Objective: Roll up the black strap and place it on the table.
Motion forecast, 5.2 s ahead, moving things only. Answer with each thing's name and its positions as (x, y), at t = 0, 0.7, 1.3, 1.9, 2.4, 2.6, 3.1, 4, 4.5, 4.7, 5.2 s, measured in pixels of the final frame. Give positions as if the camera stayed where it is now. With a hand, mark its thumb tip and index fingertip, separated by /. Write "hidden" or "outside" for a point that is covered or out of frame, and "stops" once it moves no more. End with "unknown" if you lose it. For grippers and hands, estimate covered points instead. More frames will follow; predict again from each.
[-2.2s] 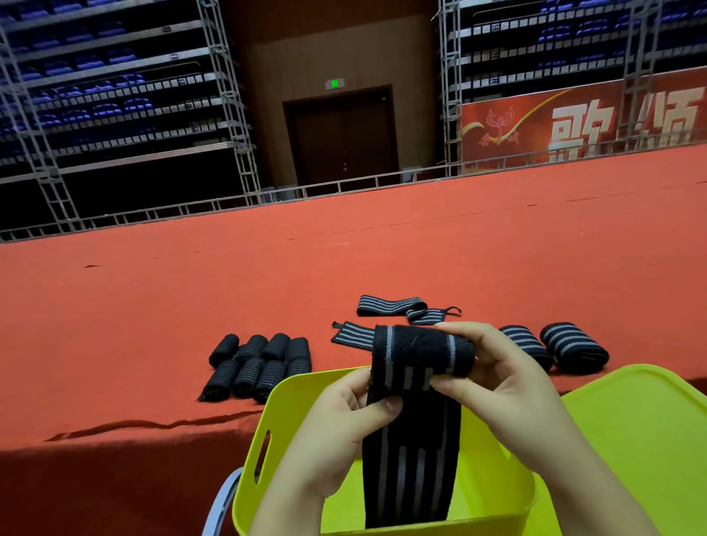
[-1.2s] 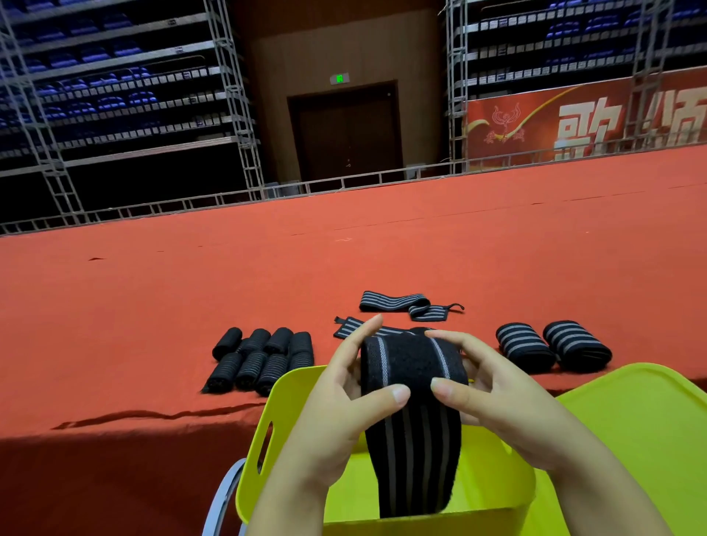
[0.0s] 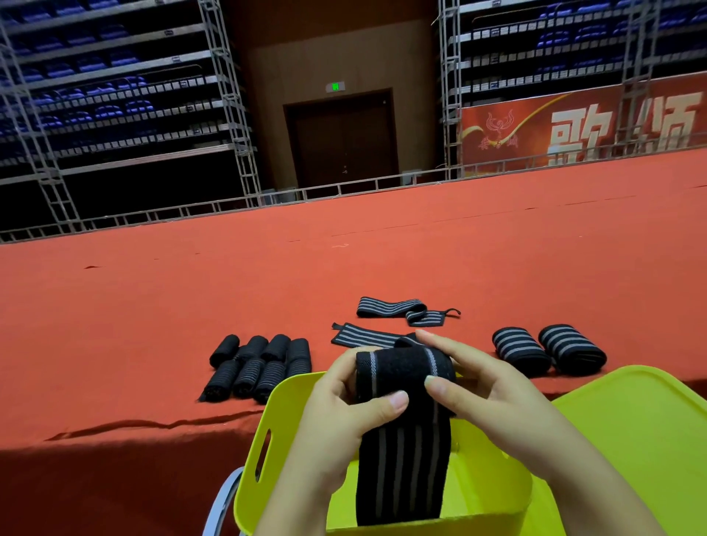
black strap with grey stripes: (404, 409) (410, 401) (410, 398) (414, 395) (415, 389) (412, 393) (401, 390) (424, 362) (391, 385) (406, 398) (439, 342)
left hand: (411, 410)/(402, 364) (417, 385)/(383, 308) (420, 396)/(403, 347) (397, 373)/(416, 363) (407, 399)/(410, 386) (400, 372)/(414, 370) (412, 399)/(396, 341) (405, 390)/(410, 378) (392, 384)/(394, 360) (401, 399)/(407, 364) (423, 347)/(420, 330)
right hand: (422, 389)/(412, 332) (437, 369)/(440, 307) (424, 385)/(425, 330) (436, 389)/(429, 327) (429, 368)/(438, 322) (430, 381)/(429, 343) (426, 383)/(417, 321) (426, 387)/(447, 329) (423, 396)/(406, 373) (435, 387)/(408, 368) (455, 355)/(441, 321)

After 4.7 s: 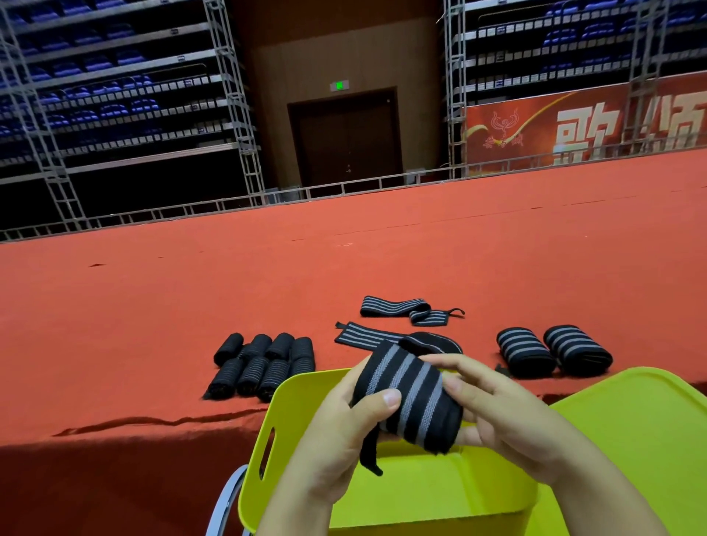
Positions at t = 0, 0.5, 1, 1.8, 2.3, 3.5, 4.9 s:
black strap with grey stripes: (411, 398) (441, 344) (497, 268) (500, 313) stops
black strap with grey stripes: (398, 339) (398, 339) (398, 339) (398, 339) (481, 280) (411, 280) (380, 283)
black strap with grey stripes: (407, 308) (407, 308) (407, 308) (407, 308) (407, 308) (402, 297) (419, 278)
left hand: (406, 399)/(411, 364) (428, 347)/(425, 330) (479, 268)/(480, 273) (496, 320)/(494, 320) (436, 339)/(412, 331) (410, 348)/(413, 342) (386, 232)/(375, 200)
right hand: (440, 387)/(413, 367) (460, 355)/(445, 321) (496, 269)/(502, 257) (505, 321)/(511, 310) (483, 299)/(485, 286) (433, 300)/(422, 289) (490, 299)/(497, 288)

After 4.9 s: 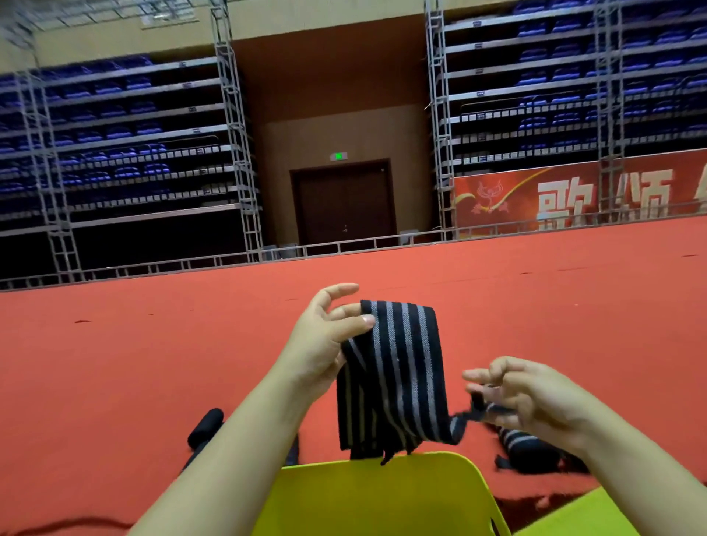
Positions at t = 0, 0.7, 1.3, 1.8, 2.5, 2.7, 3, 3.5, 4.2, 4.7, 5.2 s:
black strap with grey stripes: (359, 403) (366, 462) (371, 489) outside outside (364, 533) (354, 535) outside (321, 463) (342, 465) (329, 511)
black strap with grey stripes: (407, 370) (412, 515) (424, 518) (394, 532) (410, 532) (435, 525) (412, 535) (412, 490) (420, 467) (438, 503) outside
left hand: (373, 322)/(362, 287) (397, 464)/(421, 393) (353, 452)/(351, 478) (376, 484)/(373, 455) (380, 481)/(402, 488) (349, 452)/(372, 461) (363, 407)/(385, 417) (388, 414)/(391, 392) (336, 398)/(342, 391) (341, 349)/(352, 343) (383, 424)/(401, 379)
right hand: (483, 393)/(488, 382) (405, 401)/(382, 413) (405, 456)/(405, 411) (405, 495)/(420, 510) (431, 467)/(449, 456) (460, 467)/(471, 428) (419, 469)/(422, 462) (410, 362)/(405, 357) (427, 366)/(423, 365) (448, 419)/(451, 415) (421, 448)/(424, 437)

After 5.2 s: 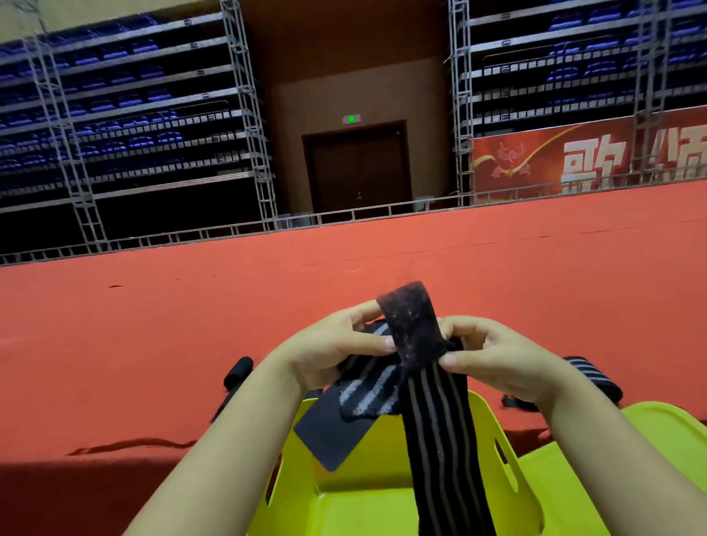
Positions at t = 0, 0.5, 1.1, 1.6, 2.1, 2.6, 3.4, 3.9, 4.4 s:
black strap with grey stripes: (359, 392) (369, 377) (363, 407) (393, 424) (384, 472) (395, 474) (398, 462) (395, 449) (393, 461)
black strap with grey stripes: (440, 420) (437, 425) (434, 419) (446, 478) (434, 427) (437, 440) (446, 433) (412, 421) (410, 426)
left hand: (400, 348)/(416, 313) (359, 382)/(362, 328) (350, 327)/(345, 331) (387, 351)/(383, 360) (405, 376)/(403, 361) (402, 373)/(399, 381) (390, 389)/(389, 387) (383, 335)/(380, 340) (374, 340)/(385, 331)
right hand: (433, 363)/(436, 356) (443, 377)/(433, 369) (431, 360)/(437, 355) (420, 381)/(431, 382) (414, 363)/(424, 344) (422, 372)/(416, 367) (435, 377)/(451, 370) (401, 330)/(410, 330) (399, 333)/(415, 318)

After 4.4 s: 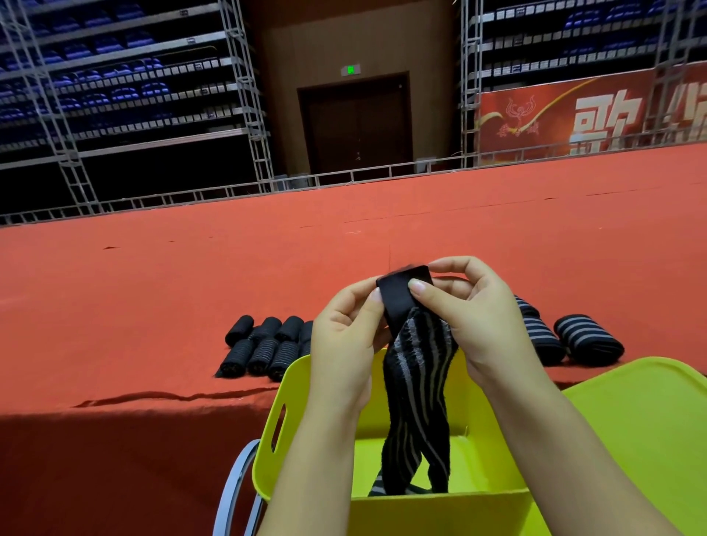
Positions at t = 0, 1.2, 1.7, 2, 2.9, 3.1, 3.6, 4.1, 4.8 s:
black strap with grey stripes: (402, 409) (406, 403) (398, 387) (401, 369) (408, 352) (403, 340) (432, 338) (419, 333) (422, 295)
black strap with grey stripes: (420, 376) (417, 381) (405, 371) (409, 352) (412, 341) (405, 329) (432, 333) (419, 328) (423, 290)
left hand: (383, 291)/(395, 281) (385, 301)/(392, 288) (386, 284)/(395, 273) (403, 283)/(405, 272) (400, 286)/(402, 284) (383, 262)/(387, 264) (388, 257)/(395, 267) (378, 296)/(376, 287) (410, 384)/(411, 365)
right hand: (410, 283)/(428, 267) (406, 293)/(420, 278) (411, 271)/(411, 272) (419, 232)/(419, 231) (433, 241)/(432, 220) (419, 316)/(452, 250) (438, 261)/(479, 188) (418, 247)/(460, 181) (447, 203)/(512, 141)

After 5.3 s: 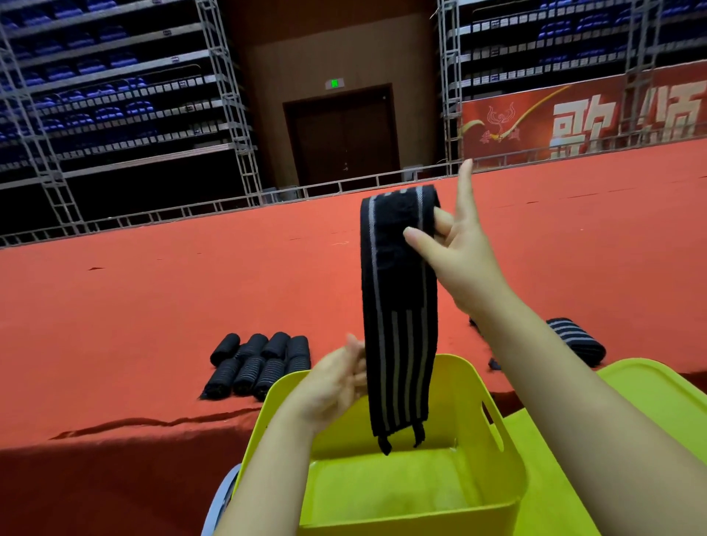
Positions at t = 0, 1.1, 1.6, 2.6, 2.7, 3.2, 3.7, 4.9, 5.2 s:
black strap with grey stripes: (398, 309) (394, 410) (402, 423) (403, 411) (402, 410) (405, 408) (410, 417) (409, 407) (409, 412)
black strap with grey stripes: (398, 304) (394, 399) (402, 417) (403, 405) (402, 404) (405, 404) (410, 413) (409, 401) (409, 407)
left hand: (374, 336)/(394, 349) (381, 351)/(388, 343) (372, 366)/(395, 350) (399, 369)/(374, 306) (398, 370)/(377, 305) (400, 368)/(401, 349) (387, 332)/(407, 361) (397, 378)/(380, 325) (380, 352)/(397, 353)
right hand: (410, 231)/(474, 163) (404, 349)/(396, 327) (428, 360)/(411, 354) (400, 370)/(403, 330) (402, 370)/(407, 329) (419, 368)/(409, 333) (429, 362)/(405, 336) (424, 363)/(422, 321) (416, 362)/(412, 334)

